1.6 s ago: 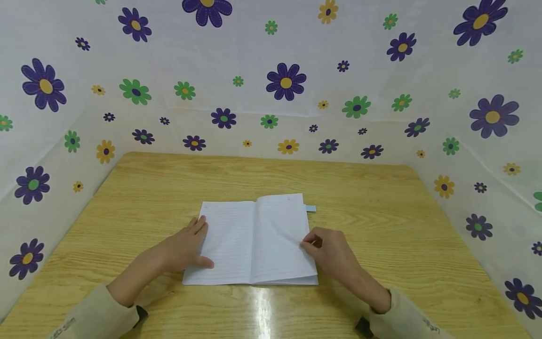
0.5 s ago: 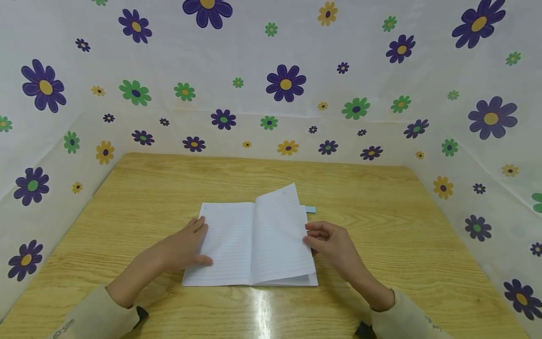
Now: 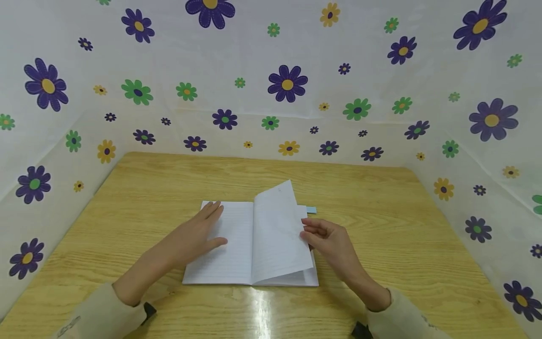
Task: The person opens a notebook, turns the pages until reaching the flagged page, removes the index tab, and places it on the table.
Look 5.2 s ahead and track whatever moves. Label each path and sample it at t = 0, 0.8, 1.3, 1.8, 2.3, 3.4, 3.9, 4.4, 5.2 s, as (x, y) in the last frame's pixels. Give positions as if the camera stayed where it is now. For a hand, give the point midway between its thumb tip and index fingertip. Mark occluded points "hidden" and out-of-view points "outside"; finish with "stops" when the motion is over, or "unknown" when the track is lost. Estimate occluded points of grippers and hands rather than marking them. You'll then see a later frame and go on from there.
left hand: (227, 222) (255, 207) (273, 199) (283, 199) (282, 203) (255, 198) (230, 210) (224, 230) (232, 246)
right hand: (302, 227) (295, 224) (289, 222) (286, 221) (284, 221) (286, 226) (298, 235) (300, 244) (300, 254)

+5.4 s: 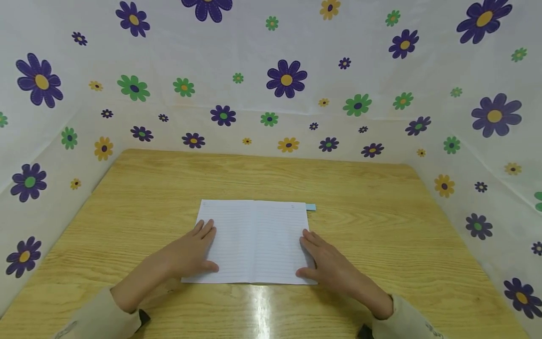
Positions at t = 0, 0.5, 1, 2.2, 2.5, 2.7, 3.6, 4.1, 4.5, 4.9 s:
left hand: (221, 246) (207, 248) (207, 248) (207, 248) (207, 248) (207, 248) (206, 247) (215, 225) (229, 216) (246, 209)
right hand: (300, 252) (301, 252) (299, 253) (303, 251) (302, 246) (303, 244) (304, 235) (300, 232) (294, 229) (287, 229)

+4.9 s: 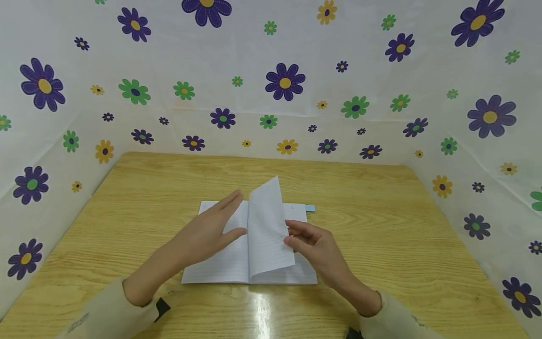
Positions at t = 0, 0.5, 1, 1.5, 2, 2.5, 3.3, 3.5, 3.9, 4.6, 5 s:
left hand: (246, 210) (264, 205) (271, 203) (271, 208) (252, 210) (233, 214) (220, 239) (225, 240) (244, 246) (237, 250) (220, 249)
right hand: (286, 230) (277, 229) (271, 229) (268, 230) (281, 237) (293, 245) (298, 253) unknown

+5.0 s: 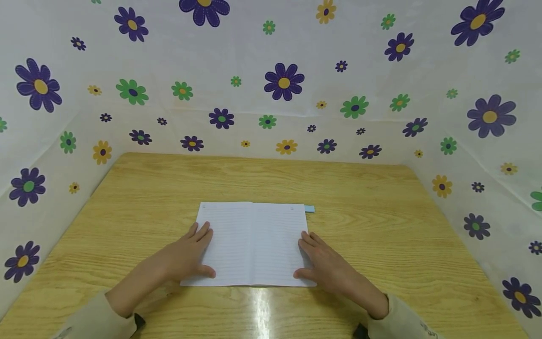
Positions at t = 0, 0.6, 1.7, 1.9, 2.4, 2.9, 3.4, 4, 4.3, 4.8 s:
left hand: (219, 250) (214, 249) (214, 250) (214, 249) (214, 249) (214, 249) (214, 249) (226, 226) (244, 211) (268, 202)
right hand: (298, 254) (298, 255) (301, 255) (299, 252) (296, 237) (298, 235) (292, 232) (278, 232) (273, 232) (267, 231)

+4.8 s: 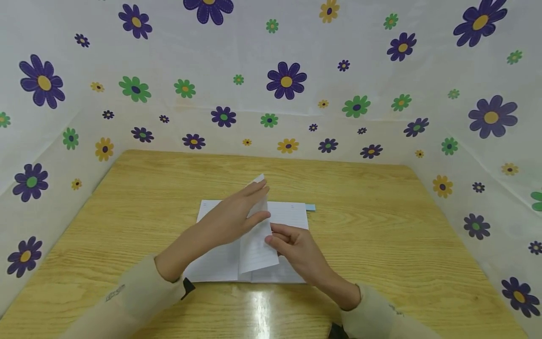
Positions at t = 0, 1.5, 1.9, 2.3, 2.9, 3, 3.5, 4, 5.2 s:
left hand: (270, 200) (226, 226) (218, 234) (219, 241) (216, 243) stops
right hand: (268, 229) (294, 243) (301, 247) (301, 250) (301, 252) (301, 252) (300, 254) (302, 256) (312, 233)

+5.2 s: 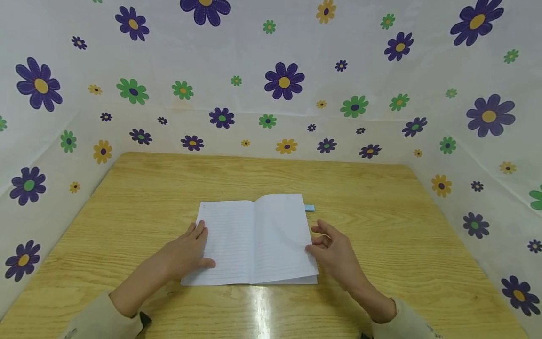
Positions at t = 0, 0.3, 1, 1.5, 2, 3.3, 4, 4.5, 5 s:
right hand: (311, 233) (306, 234) (297, 232) (287, 230) (280, 230) (264, 234) (280, 237) (293, 242) (298, 252)

